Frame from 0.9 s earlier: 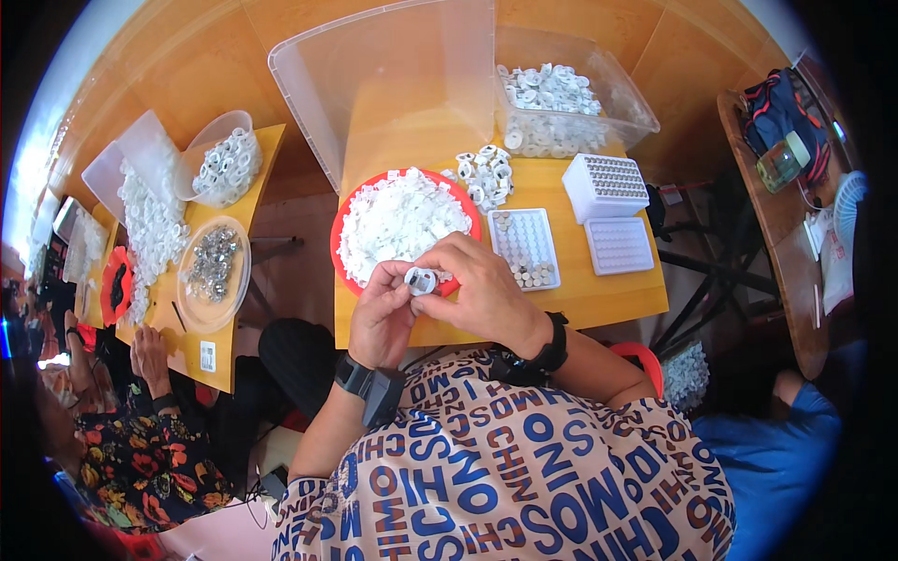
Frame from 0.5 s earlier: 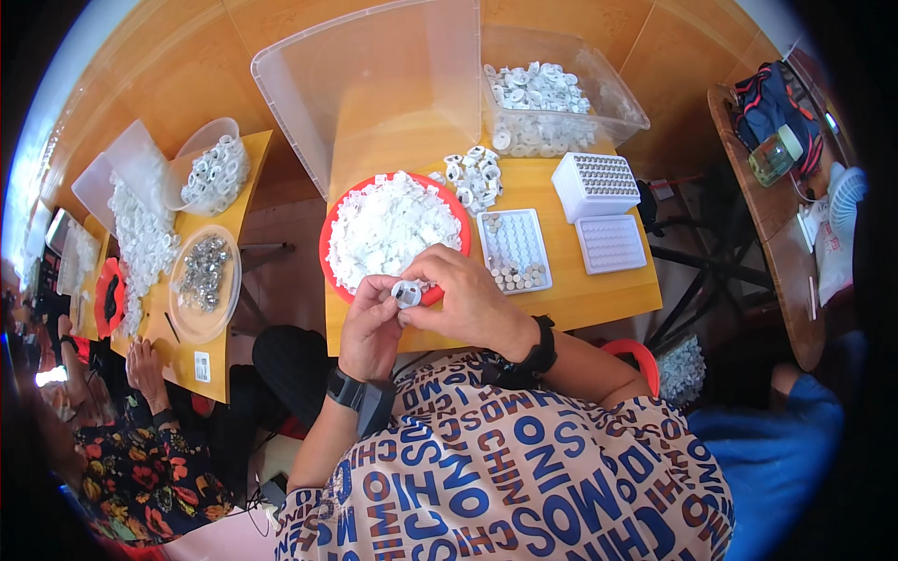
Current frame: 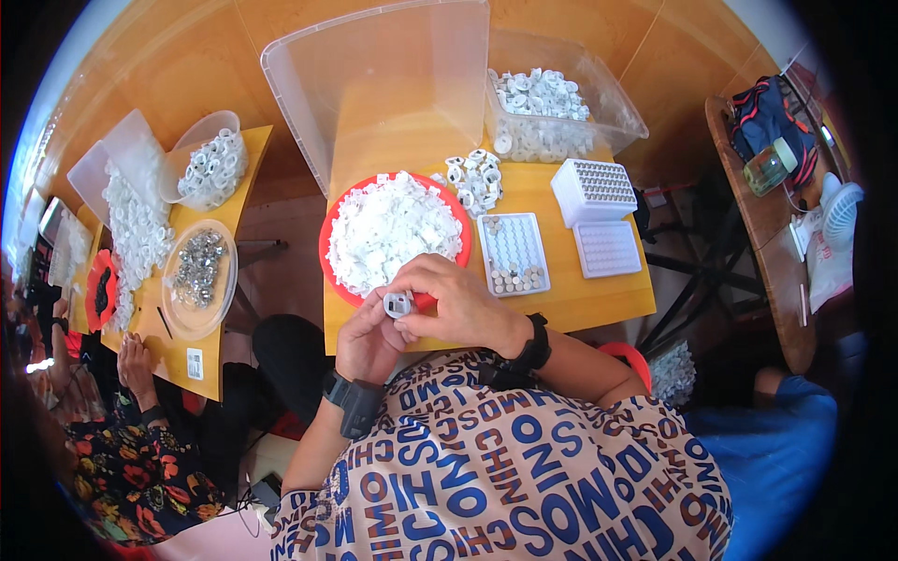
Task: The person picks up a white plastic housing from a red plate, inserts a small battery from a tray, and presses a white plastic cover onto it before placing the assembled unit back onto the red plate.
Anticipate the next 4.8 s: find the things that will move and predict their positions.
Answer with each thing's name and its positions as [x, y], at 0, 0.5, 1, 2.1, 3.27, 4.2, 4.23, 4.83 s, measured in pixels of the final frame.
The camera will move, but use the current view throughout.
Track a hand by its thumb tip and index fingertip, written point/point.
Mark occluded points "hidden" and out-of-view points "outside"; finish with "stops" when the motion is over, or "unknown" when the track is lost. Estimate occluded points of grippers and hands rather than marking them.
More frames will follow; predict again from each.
white round plastic housing: [398, 304] [393, 304] [383, 294] [387, 307] [398, 314] [416, 324] [415, 325] [410, 315]
small silver button battery: hidden hidden hidden [538, 271] [417, 298] hidden hidden hidden
left hand: [377, 297]/[397, 286] [373, 296]/[393, 285] [364, 290]/[380, 285] [374, 306]/[382, 295] [378, 309]/[394, 302] [402, 314]/[410, 311] [401, 315]/[410, 312] [393, 310]/[403, 307]
right hand: [409, 320]/[396, 294] [401, 320]/[389, 295] [451, 273]/[452, 264] [550, 275]/[548, 272] [426, 299]/[426, 296] [429, 310]/[432, 306] [427, 314]/[431, 309] [522, 264]/[523, 258]

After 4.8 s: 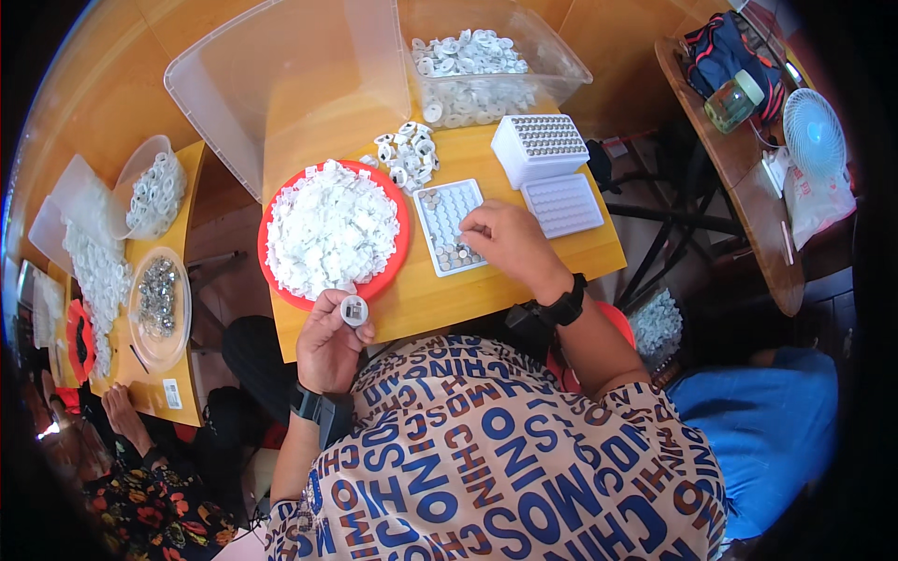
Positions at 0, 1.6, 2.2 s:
right hand: [468, 236]/[468, 229] [363, 300]/[358, 298] [363, 300]/[361, 302]

